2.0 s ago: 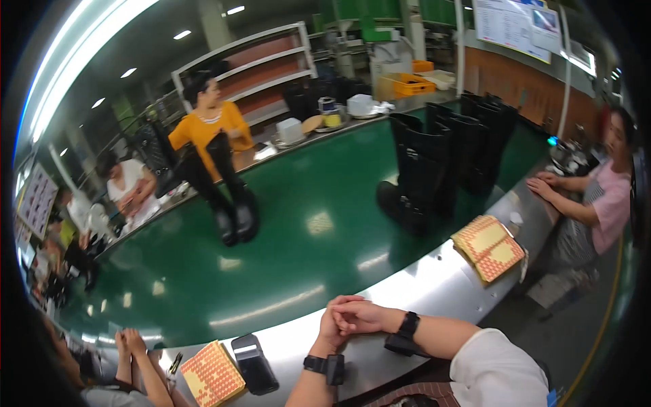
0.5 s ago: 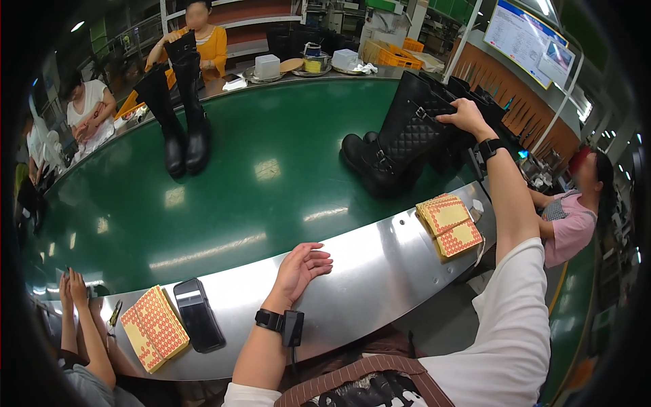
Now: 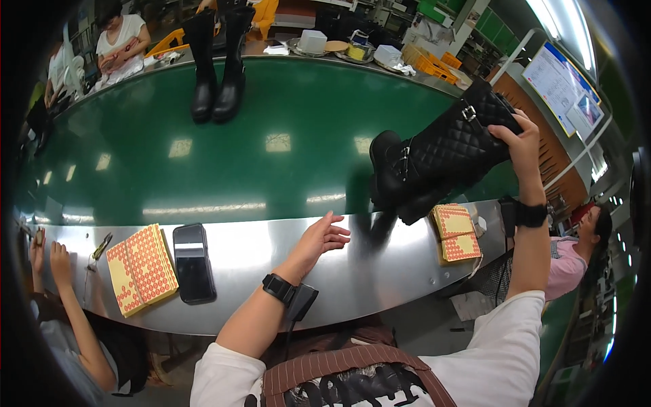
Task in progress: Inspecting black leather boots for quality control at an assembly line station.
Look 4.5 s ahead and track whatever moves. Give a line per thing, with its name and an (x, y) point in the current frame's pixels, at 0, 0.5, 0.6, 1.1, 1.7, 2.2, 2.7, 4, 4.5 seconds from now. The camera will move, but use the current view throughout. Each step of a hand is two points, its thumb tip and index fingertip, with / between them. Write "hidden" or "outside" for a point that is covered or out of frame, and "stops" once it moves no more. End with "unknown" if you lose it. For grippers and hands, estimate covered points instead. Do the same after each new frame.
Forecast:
pair of black quilted boots: (442, 155) (413, 199) (411, 196) (404, 197) (411, 188) (412, 186) (206, 71) (229, 138) (42, 254)
left hand: (328, 212)/(343, 220) (341, 215)/(350, 211) (338, 214)/(349, 213) (328, 208)/(347, 219) (364, 239)/(349, 214) (328, 217)/(340, 235) (306, 211)/(312, 220) (313, 212)/(317, 222) (305, 212)/(308, 220)
right hand: (495, 129)/(496, 123) (500, 188)/(511, 166) (504, 186)/(515, 162) (510, 168)/(513, 149) (514, 162)/(516, 151) (505, 159)/(506, 142) (345, 20)/(351, 12) (216, 85)/(211, 77) (329, 162)/(341, 136)

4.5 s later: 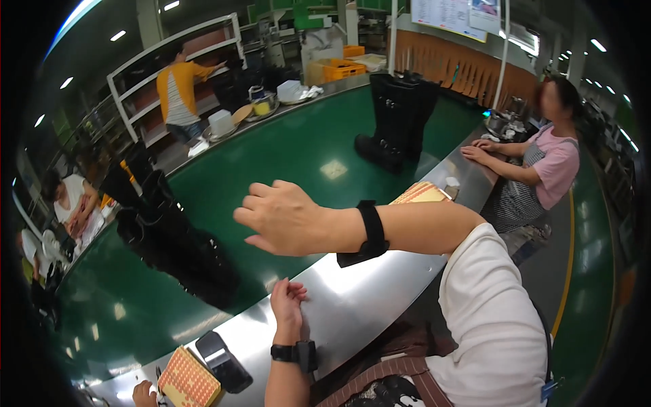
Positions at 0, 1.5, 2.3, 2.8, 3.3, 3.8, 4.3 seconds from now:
black quilted boot, left foot: (388, 122) (356, 146) (244, 287) (241, 306) (251, 297) (293, 357) (235, 319)
black quilted boot, right foot: (414, 122) (394, 148) (351, 213) (409, 200) (414, 204) stops
left hand: (284, 279)/(290, 284) (339, 281)/(302, 256) (280, 313)/(280, 308) (297, 341)/(272, 331) (290, 350)/(250, 336) outside (251, 342)/(178, 383)
right hand: (255, 245)/(250, 221) (385, 88)/(387, 73) (374, 266)/(375, 246) (417, 252)/(423, 234) (312, 308)/(302, 266) (285, 265)/(277, 275) (301, 288)/(298, 284)

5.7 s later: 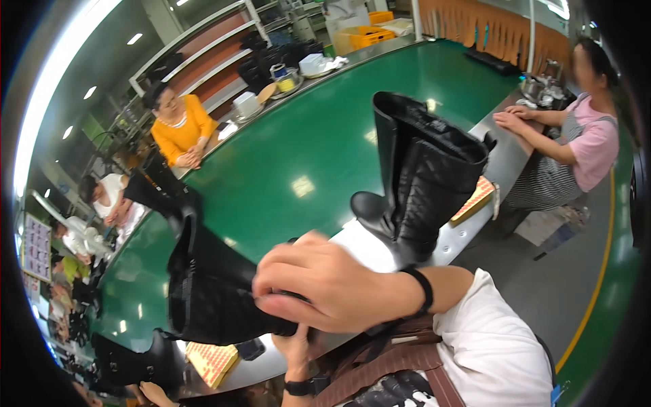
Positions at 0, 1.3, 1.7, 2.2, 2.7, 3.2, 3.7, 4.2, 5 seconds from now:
black quilted boot, left foot: (229, 285) (231, 289) (231, 289) (231, 289) (231, 289) (234, 277) (221, 252) (229, 257) (222, 275)
black quilted boot, right foot: (419, 183) (404, 183) (423, 173) (408, 187) (406, 184) (388, 189) (370, 170) (368, 184) (296, 273)
left hand: (308, 316)/(292, 309) (381, 245)/(351, 211) (400, 261)/(393, 260) (394, 247)/(403, 277) (363, 328)/(366, 320) (311, 308)/(300, 297) (272, 248)/(277, 235) (280, 260)/(283, 248) (314, 264)/(303, 252)
right hand: (265, 305)/(270, 295) (424, 178)/(485, 122) (413, 263)/(412, 233) (409, 257)/(406, 236) (410, 269)/(399, 234) (382, 277)/(376, 249) (340, 217)/(327, 212) (338, 236)/(324, 233) (330, 225)/(328, 195)

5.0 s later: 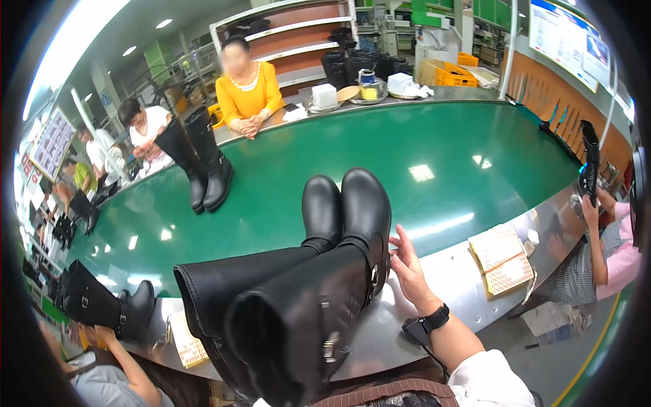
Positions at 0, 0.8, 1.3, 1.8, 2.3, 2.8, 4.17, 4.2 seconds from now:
black quilted boot, left foot: (259, 275) (401, 321) (339, 206) (297, 193) (304, 193) (305, 194) (306, 215) (305, 214)
black quilted boot, right foot: (325, 290) (451, 284) (423, 191) (379, 178) (370, 181) (370, 177) (339, 196) (338, 196)
left hand: (357, 294)/(347, 275) (316, 273)/(337, 263) (304, 270)/(327, 261) (291, 268)/(311, 253) (294, 267)/(313, 254) (293, 267)/(311, 254) (307, 283)/(328, 275) (307, 283)/(327, 275)
right hand: (391, 261)/(395, 229) (404, 252)/(376, 259) (402, 249)/(372, 257) (410, 246)/(394, 240) (408, 247)/(390, 241) (406, 247)/(391, 244) (529, 242)/(540, 244) (528, 244)/(539, 246)

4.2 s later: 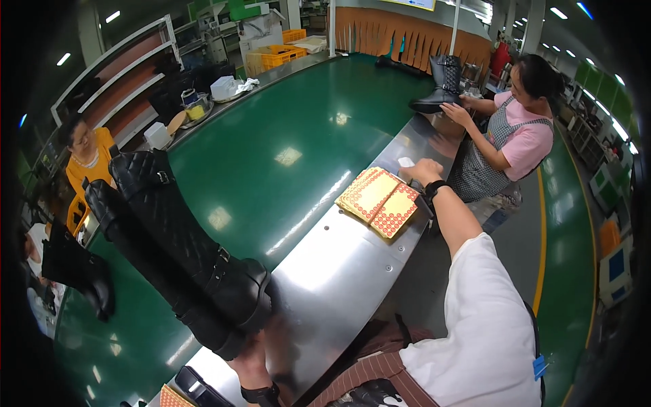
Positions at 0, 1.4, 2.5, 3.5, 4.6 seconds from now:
black quilted boot, right foot: (188, 234) (204, 243) (193, 248) (192, 252) (183, 253)
small brown rubber cleaning block: (406, 175) (203, 324) (196, 332) (216, 324) (200, 308)
left hand: (213, 328)/(225, 310) (205, 327)/(219, 300) (200, 330)/(215, 304) (197, 331)/(211, 306) (194, 332)/(205, 307)
right hand: (405, 172)/(418, 167) (238, 299)/(243, 284) (230, 301)/(237, 287) (246, 303)/(254, 289) (226, 287)/(234, 275)

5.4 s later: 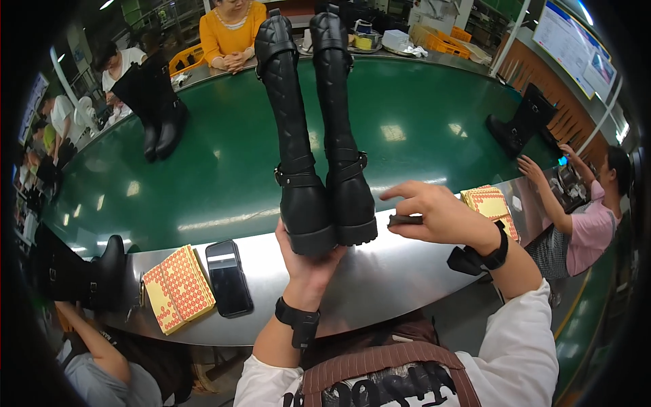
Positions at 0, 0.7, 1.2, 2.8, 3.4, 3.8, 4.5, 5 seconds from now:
black quilted boot, left foot: (292, 140) (283, 141) (292, 138) (420, 153) (350, 59) (343, 65) (337, 61) (337, 61)
black quilted boot, right foot: (340, 134) (328, 134) (338, 131) (428, 189) (325, 70) (315, 70) (309, 63) (309, 63)
small brown rubber cleaning block: (406, 220) (455, 238) stops
left hand: (283, 215)/(319, 198) (282, 213)/(315, 198) (284, 215)/(321, 198) (302, 213)/(326, 211) (279, 220)/(287, 220) (291, 226)/(296, 227) (292, 226)/(298, 227) (291, 219)/(295, 221)
right hand: (390, 223)/(400, 213) (451, 242)/(462, 240) (367, 173)/(353, 168) (429, 191)/(424, 186) (322, 111)/(339, 84) (321, 137)/(335, 111) (326, 123)/(331, 103) (483, 198)/(486, 186)

